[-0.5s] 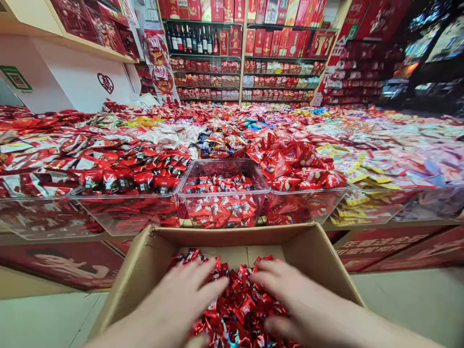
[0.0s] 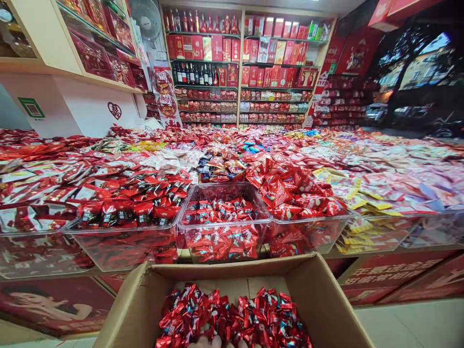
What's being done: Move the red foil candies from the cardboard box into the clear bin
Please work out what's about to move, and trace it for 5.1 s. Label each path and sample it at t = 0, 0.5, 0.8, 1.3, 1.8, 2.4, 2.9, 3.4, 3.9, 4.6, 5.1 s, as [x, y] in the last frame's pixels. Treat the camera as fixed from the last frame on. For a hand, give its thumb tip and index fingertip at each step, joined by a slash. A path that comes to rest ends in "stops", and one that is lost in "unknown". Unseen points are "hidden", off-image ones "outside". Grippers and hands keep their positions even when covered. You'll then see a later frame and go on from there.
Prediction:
handful of red foil candies: hidden hidden [227, 302] [223, 303] [223, 295] [221, 297] [221, 290] [199, 275] [197, 282] [219, 293] [217, 291]
red foil candy with blue patch: hidden hidden hidden hidden [239, 277] [240, 282] [239, 289] [238, 268] [224, 181] [231, 209] hidden

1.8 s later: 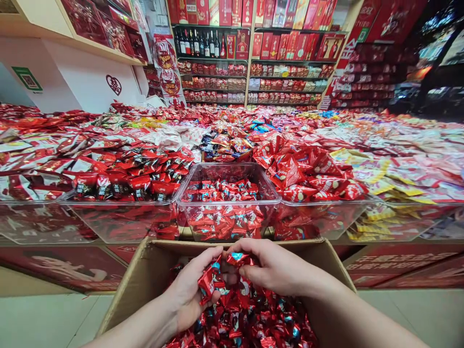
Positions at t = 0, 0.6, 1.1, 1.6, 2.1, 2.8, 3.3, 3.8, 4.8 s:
handful of red foil candies: [221, 275] [219, 276] [219, 270] [195, 254] [194, 261] [217, 273] [215, 271] [213, 276] [211, 273]
red foil candy with blue patch: [239, 258] [239, 263] [239, 269] [238, 250] [226, 158] [232, 187] hidden hidden hidden
left hand: [221, 250]/[228, 254] [235, 263]/[234, 262] [244, 272]/[236, 270] [218, 250]/[221, 246] [215, 255]/[220, 245] [226, 265]/[231, 245] [227, 269]/[233, 253] [225, 277]/[231, 259] [227, 272]/[233, 261]
right hand: [245, 271]/[224, 260] [252, 272]/[237, 266] [247, 266]/[247, 268] [250, 246]/[254, 255] [221, 156]/[223, 160] [236, 193]/[237, 198] [226, 174]/[229, 177] unknown

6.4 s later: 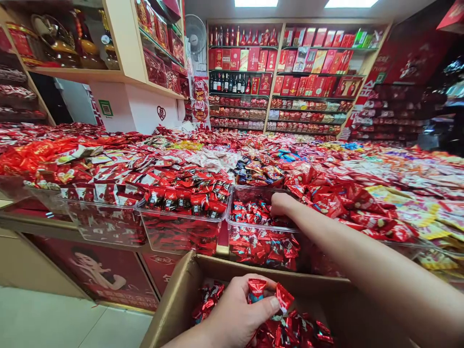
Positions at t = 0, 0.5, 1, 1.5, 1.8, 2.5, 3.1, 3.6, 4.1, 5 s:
handful of red foil candies: [265, 297] [267, 294] [267, 291] [256, 278] [261, 284] [254, 281] [247, 276] [248, 276] [249, 277] [270, 292]
red foil candy with white patch: [283, 300] [284, 297] [285, 295] [275, 274] [283, 278] [277, 267] [241, 192] hidden hidden hidden
left hand: [285, 299]/[278, 287] [283, 300]/[277, 287] [283, 298]/[278, 287] [272, 271]/[272, 263] [278, 277]/[276, 275] [276, 278]/[272, 287] [268, 269]/[268, 283] [270, 274]/[267, 285] [263, 263]/[264, 277] [276, 275]/[280, 281]
right hand: [268, 202]/[270, 201] [265, 195]/[268, 194] [262, 195]/[264, 194] [258, 200]/[256, 200] [286, 286]/[282, 286] [282, 298]/[274, 277] [249, 196]/[248, 198] [244, 204]/[244, 201] [261, 199]/[261, 194] [288, 260]/[288, 266]

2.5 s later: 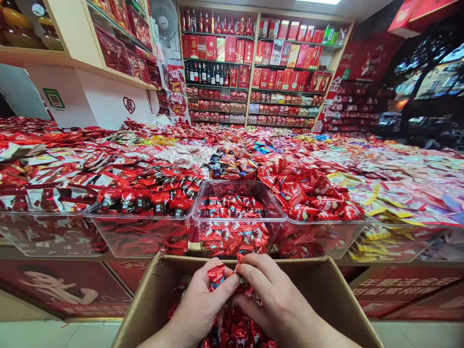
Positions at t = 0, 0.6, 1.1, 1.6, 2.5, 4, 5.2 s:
handful of red foil candies: [218, 278] [210, 275] [211, 275] [213, 276] [232, 287] [206, 277] [217, 275]
red foil candy with white patch: [240, 261] [210, 189] hidden hidden hidden hidden hidden
left hand: [238, 272]/[236, 281] [229, 265]/[231, 278] [232, 269]/[230, 280] [227, 260]/[230, 272] [238, 269]/[244, 274] [216, 280]/[220, 263] [236, 267]/[233, 266]
right hand: [243, 291]/[234, 273] [218, 193]/[217, 195] [216, 201]/[217, 198] [232, 195]/[233, 190] [249, 254]/[251, 259] [206, 194]/[210, 194] [243, 280]/[243, 277]

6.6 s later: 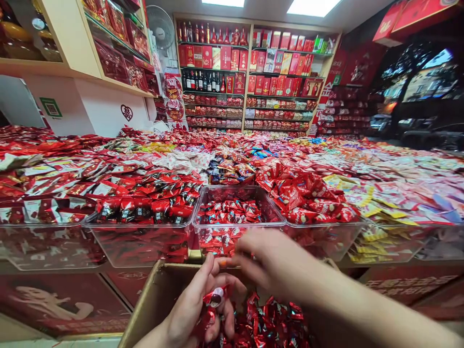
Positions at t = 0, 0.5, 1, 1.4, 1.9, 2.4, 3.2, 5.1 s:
handful of red foil candies: [211, 307] hidden hidden hidden [212, 328] hidden hidden hidden
red foil candy with white patch: [215, 298] [242, 279] [240, 281] [233, 285] [214, 200] hidden hidden hidden
red foil candy with blue patch: hidden hidden hidden hidden hidden [224, 316] [248, 293] hidden
left hand: [215, 258]/[239, 266] [236, 273]/[242, 276] [243, 284]/[231, 287] [240, 283]/[232, 295] [232, 277]/[239, 295] [224, 310]/[233, 283] [251, 305]/[245, 277] unknown
right hand: [234, 254]/[235, 259] [252, 286]/[254, 298] [254, 282]/[253, 284] [246, 301]/[233, 295] [223, 205]/[214, 204] [205, 196]/[210, 212] [254, 289]/[259, 298] outside

